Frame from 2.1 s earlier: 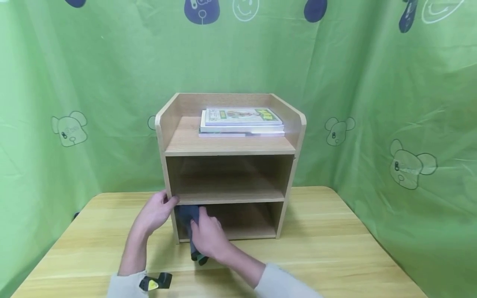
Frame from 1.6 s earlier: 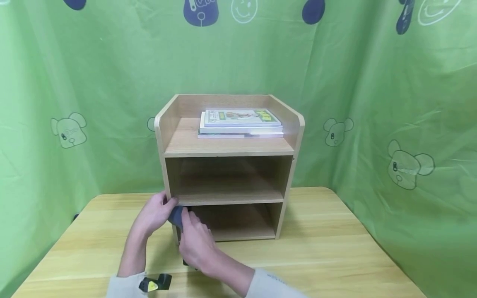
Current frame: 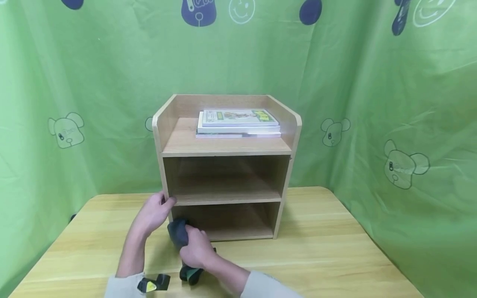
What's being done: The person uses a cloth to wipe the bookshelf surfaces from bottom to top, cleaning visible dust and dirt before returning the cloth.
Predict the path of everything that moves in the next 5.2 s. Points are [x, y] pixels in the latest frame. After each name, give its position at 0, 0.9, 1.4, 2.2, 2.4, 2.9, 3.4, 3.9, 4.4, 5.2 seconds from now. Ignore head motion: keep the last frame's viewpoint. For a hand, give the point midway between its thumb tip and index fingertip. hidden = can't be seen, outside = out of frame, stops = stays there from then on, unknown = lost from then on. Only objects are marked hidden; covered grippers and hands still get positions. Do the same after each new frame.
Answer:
gray and green cloth: [183, 243] [180, 227] [181, 226] [182, 242] [183, 242] [182, 233] [181, 227] [181, 226] [181, 238] [183, 244]
right hand: [198, 237] [194, 228] [197, 229] [199, 246] [199, 245] [198, 235] [196, 227] [197, 228] [199, 234] [200, 242]

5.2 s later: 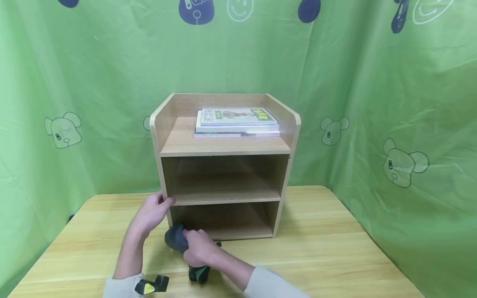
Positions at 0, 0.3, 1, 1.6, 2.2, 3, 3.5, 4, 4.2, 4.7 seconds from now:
gray and green cloth: [182, 244] [183, 244] [185, 246] [198, 227] [219, 192] [250, 185] [252, 187] [250, 188] [246, 190] [216, 196]
left hand: [188, 193] [191, 200] [189, 208] stops
right hand: [199, 242] [200, 248] [201, 247] [215, 224] [238, 192] [265, 187] [267, 191] [263, 191] [255, 194] [224, 200]

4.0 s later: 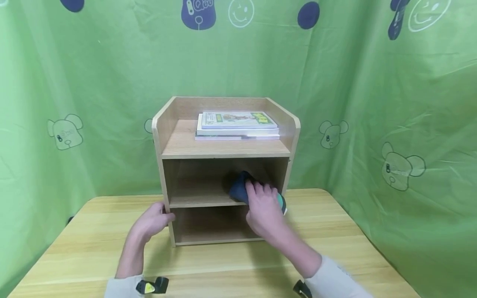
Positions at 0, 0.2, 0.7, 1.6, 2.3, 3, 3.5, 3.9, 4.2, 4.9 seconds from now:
gray and green cloth: [250, 190] [245, 192] [217, 198] [192, 200] [206, 198] [245, 195] [254, 194] [248, 194] [232, 195] [197, 199]
right hand: [262, 194] [255, 196] [224, 202] [198, 206] [216, 205] [253, 199] [263, 198] [255, 198] [239, 200] [202, 204]

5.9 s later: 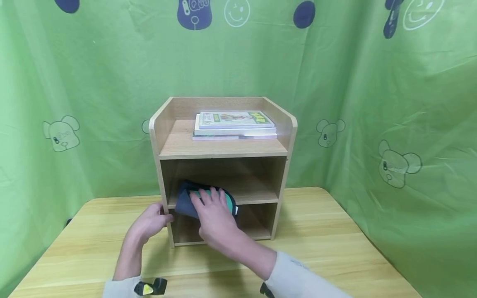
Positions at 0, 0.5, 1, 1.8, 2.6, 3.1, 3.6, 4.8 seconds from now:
gray and green cloth: [203, 199] [226, 197] [249, 193] [237, 194] [189, 197] [180, 178] [171, 176] [187, 200]
right hand: [211, 207] [235, 201] [257, 198] [243, 197] [195, 197] [192, 175] [189, 177] [194, 203]

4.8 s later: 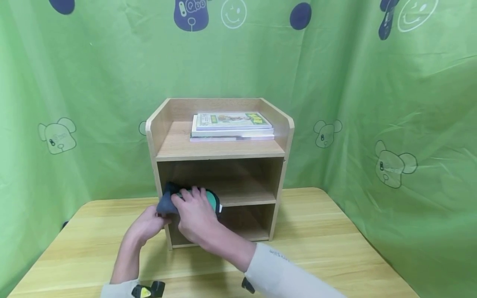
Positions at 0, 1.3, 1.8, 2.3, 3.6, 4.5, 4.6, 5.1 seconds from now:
gray and green cloth: [185, 201] [169, 177] [184, 195] [199, 196] [212, 194] [218, 198] stops
right hand: [192, 205] [187, 177] [190, 199] [202, 200] [222, 191] [274, 172] [281, 170] [293, 186]

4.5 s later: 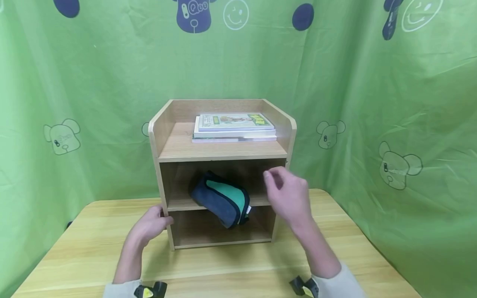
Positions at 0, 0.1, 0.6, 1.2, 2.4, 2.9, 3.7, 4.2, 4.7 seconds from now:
gray and green cloth: [221, 199] [221, 199] [221, 199] [221, 199] [221, 199] [221, 199] [224, 200] [228, 197] [264, 180]
left hand: [186, 213] [186, 213] [187, 213] [186, 214] [180, 207] [199, 199] [236, 205] [239, 200] [272, 184]
right hand: [276, 173] [283, 171] [296, 187] [282, 204] [284, 207] stops

